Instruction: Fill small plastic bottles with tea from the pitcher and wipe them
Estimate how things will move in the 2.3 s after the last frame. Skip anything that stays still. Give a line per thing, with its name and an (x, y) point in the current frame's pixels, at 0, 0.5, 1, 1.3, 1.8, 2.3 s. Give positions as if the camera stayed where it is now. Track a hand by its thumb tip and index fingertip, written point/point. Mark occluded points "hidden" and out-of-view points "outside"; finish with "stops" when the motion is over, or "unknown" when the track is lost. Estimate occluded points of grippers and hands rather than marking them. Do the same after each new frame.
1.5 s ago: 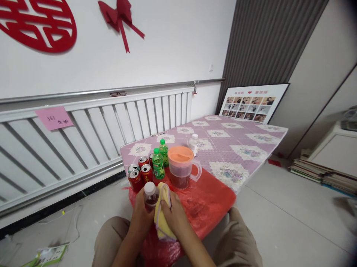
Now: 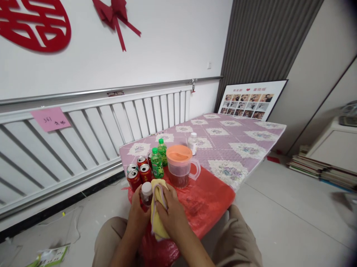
yellow cloth: (157, 210) (161, 215) (161, 218) (158, 211) (159, 211) (149, 209)
right hand: (160, 202)/(159, 184) (162, 205)/(162, 189) (162, 206)/(160, 191) (160, 206)/(156, 189) (161, 206)/(156, 189) (152, 222)/(145, 209)

